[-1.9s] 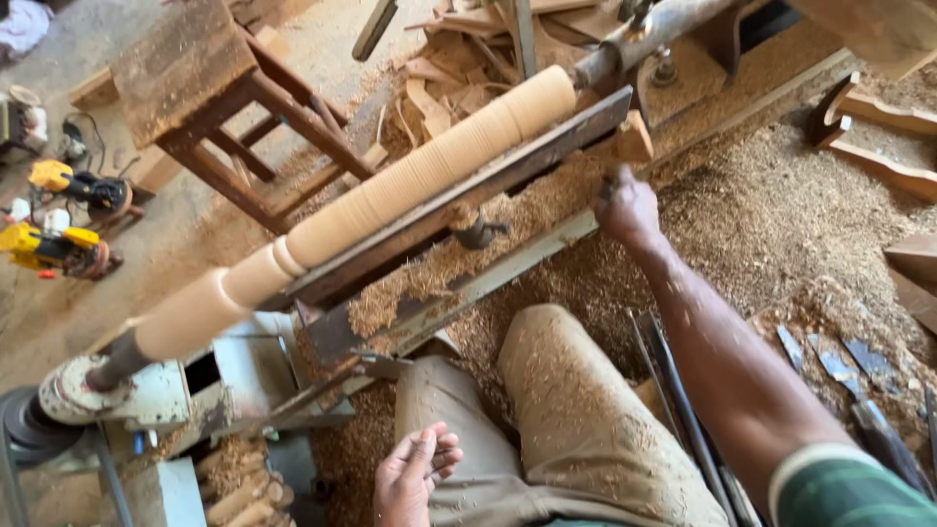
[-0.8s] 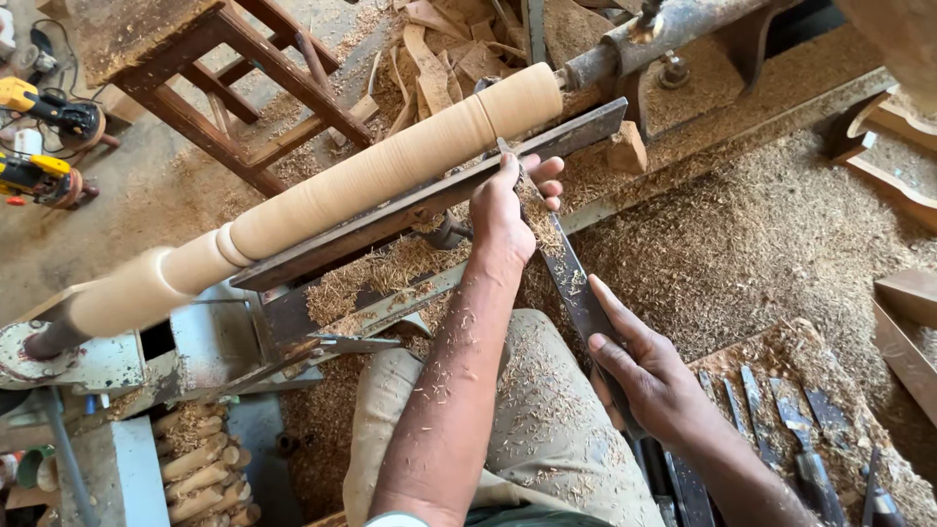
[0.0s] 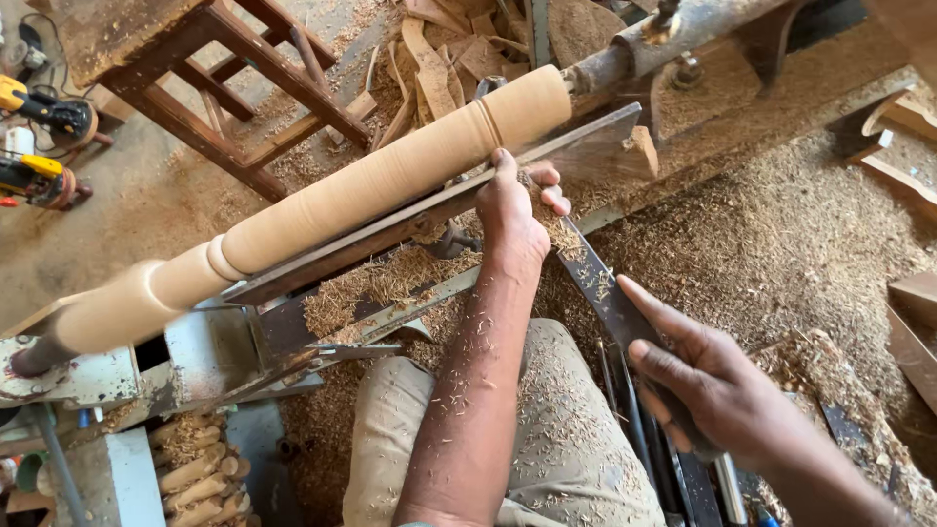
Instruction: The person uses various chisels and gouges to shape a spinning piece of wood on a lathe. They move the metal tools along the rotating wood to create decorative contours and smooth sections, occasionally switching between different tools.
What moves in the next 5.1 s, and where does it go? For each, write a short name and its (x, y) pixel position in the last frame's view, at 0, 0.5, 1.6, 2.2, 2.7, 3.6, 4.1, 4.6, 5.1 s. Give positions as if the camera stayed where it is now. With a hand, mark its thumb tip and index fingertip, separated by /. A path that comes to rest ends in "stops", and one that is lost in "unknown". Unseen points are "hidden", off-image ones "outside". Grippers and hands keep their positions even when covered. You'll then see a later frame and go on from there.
long flat steel chisel: (600, 287) (559, 304) (554, 302) (621, 297) (586, 304) (620, 293) (591, 297) (604, 290) (662, 257)
left hand: (495, 150)/(531, 157) (509, 144)/(546, 164) (509, 148)/(534, 160) (512, 141)/(549, 154) (503, 142)/(551, 162) (509, 140)/(544, 151) (513, 141)/(536, 146) (509, 141)/(528, 149) (498, 150)/(532, 154)
right hand: (633, 345)/(632, 288) (568, 376)/(583, 306) (564, 383)/(579, 306) (640, 347)/(641, 286) (600, 366)/(610, 307) (646, 340)/(645, 281) (610, 360)/(614, 293) (629, 348)/(631, 291) (709, 295)/(682, 247)

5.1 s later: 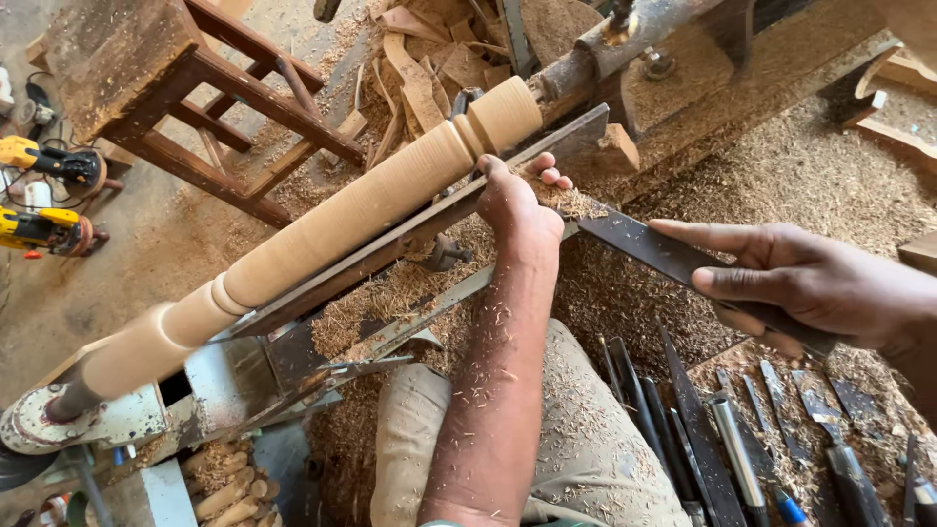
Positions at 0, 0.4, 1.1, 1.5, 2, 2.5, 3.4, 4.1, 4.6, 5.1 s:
long flat steel chisel: (651, 249) (590, 288) (617, 281) (585, 305) (566, 303) (578, 298) (573, 301) (593, 298) (614, 292) (595, 296)
left hand: (481, 160)/(515, 159) (485, 157)/(533, 167) (473, 170)/(519, 172) (478, 162)/(520, 169) (490, 149)/(534, 167) (497, 151)/(520, 152) (502, 152)/(531, 161) (488, 159)/(520, 164) (486, 159)/(532, 166) (487, 154)/(532, 161)
right hand: (698, 283)/(669, 237) (628, 359)/(619, 300) (659, 328)/(644, 276) (616, 369)/(612, 306) (576, 365)/(587, 301) (589, 362)/(596, 298) (589, 371)/(601, 305) (626, 365)/(625, 304) (660, 353)/(642, 290) (631, 369)/(625, 307)

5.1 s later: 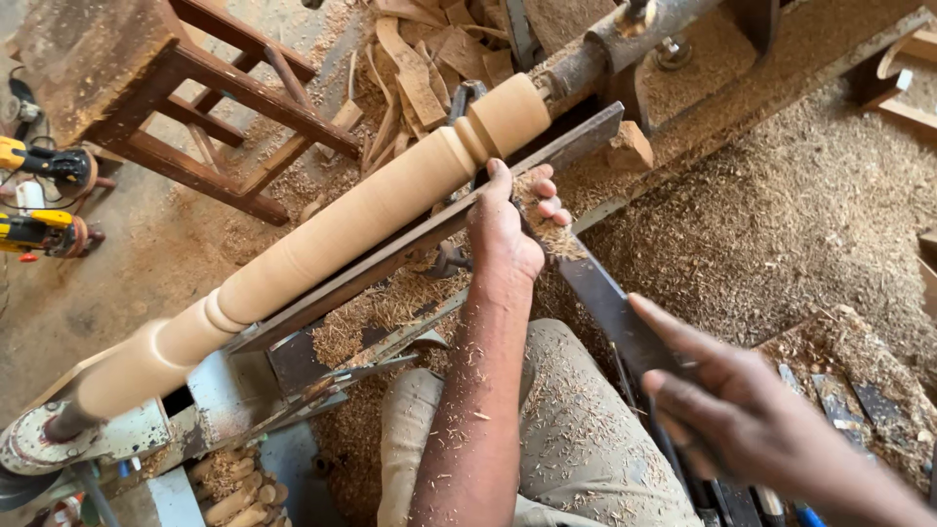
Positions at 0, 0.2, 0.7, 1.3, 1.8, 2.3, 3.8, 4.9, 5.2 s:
long flat steel chisel: (608, 305) (645, 276) (588, 308) (643, 281) (547, 323) (602, 310) (671, 273) (594, 308) (600, 303)
left hand: (490, 153)/(538, 159) (489, 162)/(529, 162) (498, 157)/(543, 171) (502, 151)/(553, 154) (514, 143)/(540, 159) (530, 135)/(558, 152) (517, 140)/(550, 147) (529, 139)/(567, 160) (525, 140)/(568, 159)
right hand: (647, 384)/(639, 315) (714, 335)/(676, 268) (628, 402)/(625, 324) (709, 342)/(683, 274) (552, 414)/(574, 320) (625, 384)/(636, 303) (725, 331)/(695, 257) (612, 396)/(628, 309) (623, 387)/(636, 303)

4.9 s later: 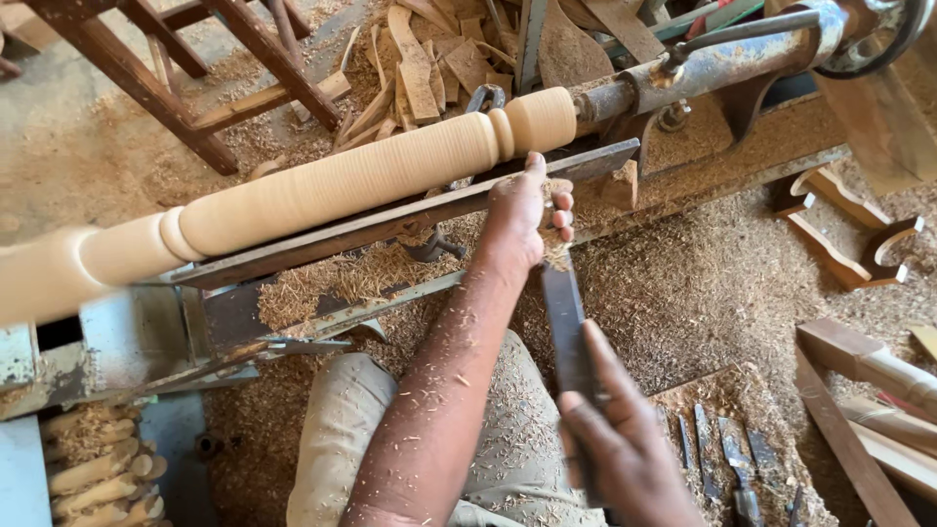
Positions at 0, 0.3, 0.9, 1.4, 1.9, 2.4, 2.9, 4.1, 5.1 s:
long flat steel chisel: (565, 319) (574, 313) (573, 312) (613, 300) (585, 256) stops
wide dark chisel with narrow tip: (706, 454) (706, 454) (706, 454) (706, 454) (706, 454) (719, 485) (734, 519) (608, 236) (629, 240)
left hand: (534, 154)/(562, 183) (530, 153)/(563, 182) (519, 161)/(554, 180) (499, 331)/(505, 287) (375, 373)/(362, 378) (455, 384)/(463, 356) (428, 408)/(433, 385) (521, 149)/(565, 174) (519, 145)/(554, 162)
right hand: (567, 403)/(592, 327) (577, 396)/(598, 324) (588, 395)/(601, 325) (594, 351)/(610, 300) (559, 316)/(564, 302) (670, 419)/(679, 415) (712, 431)/(719, 428) (598, 252)/(603, 194) (612, 249)/(611, 187)

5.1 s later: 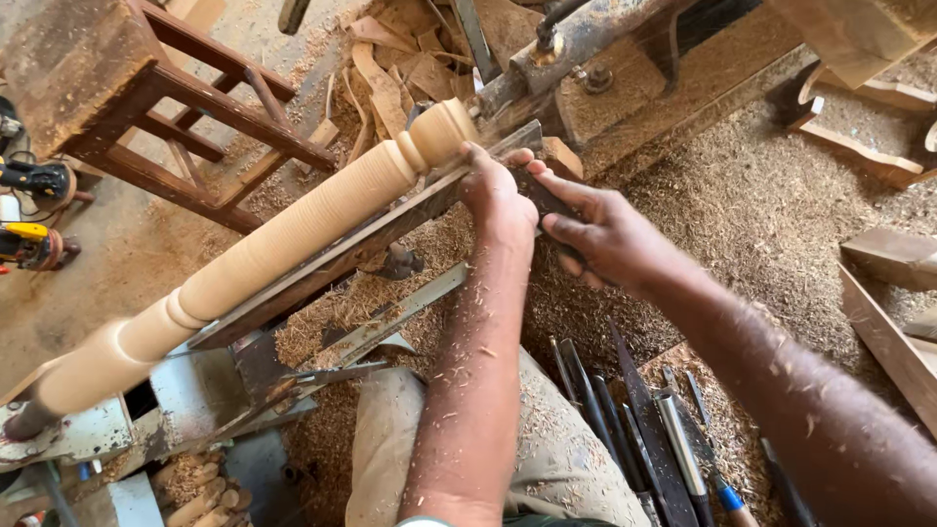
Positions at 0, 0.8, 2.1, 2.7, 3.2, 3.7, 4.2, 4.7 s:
wide dark chisel with narrow tip: (556, 212) (556, 202) (557, 181) (538, 214) (515, 213) (557, 179) (535, 193) (530, 197)
left hand: (459, 147)/(500, 153) (458, 149)/(508, 151) (462, 153)/(495, 150) (458, 147)/(489, 155) (480, 124)/(491, 131) (465, 148)/(511, 153) (469, 133)/(519, 143) (484, 129)/(508, 142)
right hand: (546, 224)/(539, 165) (547, 218)/(533, 165) (560, 187)/(535, 154) (523, 229)/(527, 166) (500, 232)/(521, 176) (558, 194)/(540, 155) (530, 211)/(530, 160) (524, 226)/(539, 173)

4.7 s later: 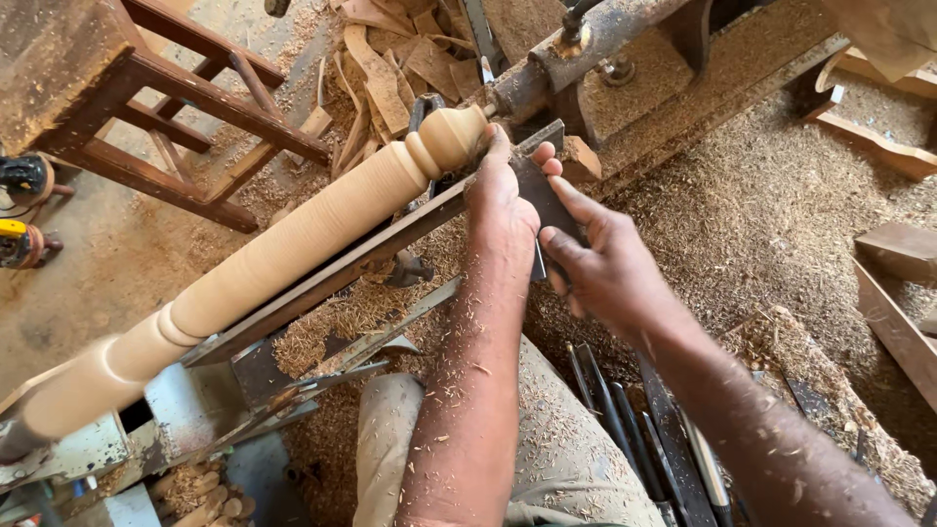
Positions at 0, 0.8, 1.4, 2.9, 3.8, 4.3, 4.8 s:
left hand: (492, 125)/(517, 138) (477, 139)/(531, 140) (496, 121)/(510, 132) (465, 166)/(511, 168) (474, 146)/(535, 152) (471, 145)/(518, 150) (494, 143)/(535, 141)
right hand: (542, 237)/(556, 177) (563, 216)/(550, 165) (531, 234)/(552, 174) (564, 251)/(554, 195) (569, 238)/(558, 188) (575, 221)/(556, 171) (565, 223)/(567, 169)

